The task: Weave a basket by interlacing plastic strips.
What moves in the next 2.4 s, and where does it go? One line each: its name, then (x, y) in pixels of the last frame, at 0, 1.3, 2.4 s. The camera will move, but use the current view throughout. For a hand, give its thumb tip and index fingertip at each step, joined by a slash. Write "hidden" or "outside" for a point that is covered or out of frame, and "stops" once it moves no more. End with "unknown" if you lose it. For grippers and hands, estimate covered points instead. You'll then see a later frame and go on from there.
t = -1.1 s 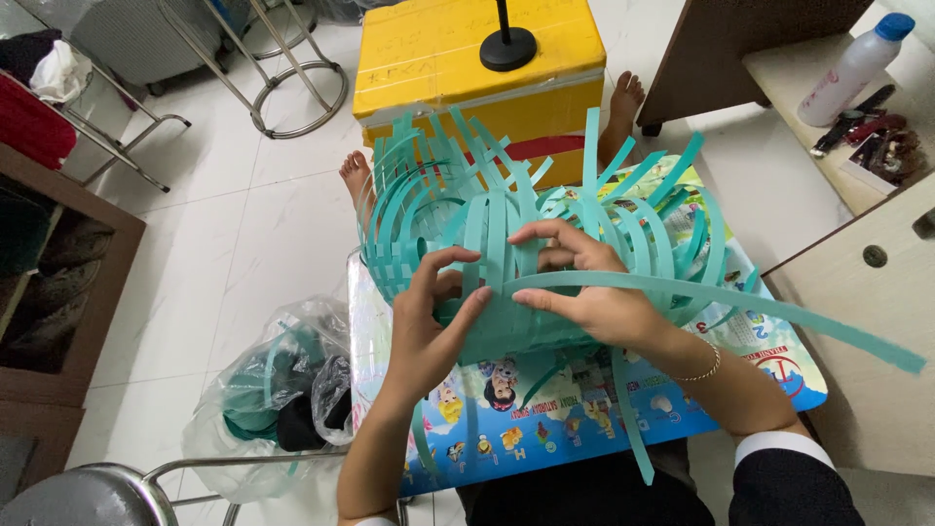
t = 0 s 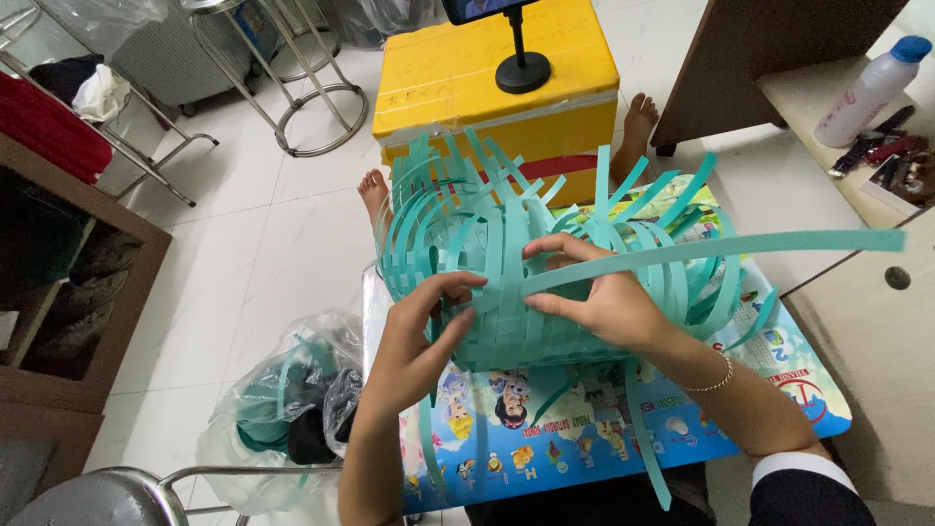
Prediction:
long teal plastic strip: (701, 248) (539, 335) (606, 355)
left hand: (469, 309)/(482, 276) (438, 330)/(443, 333) (494, 310)/(486, 305)
right hand: (528, 304)/(524, 250) (525, 294)/(525, 260) (525, 311)/(528, 287)

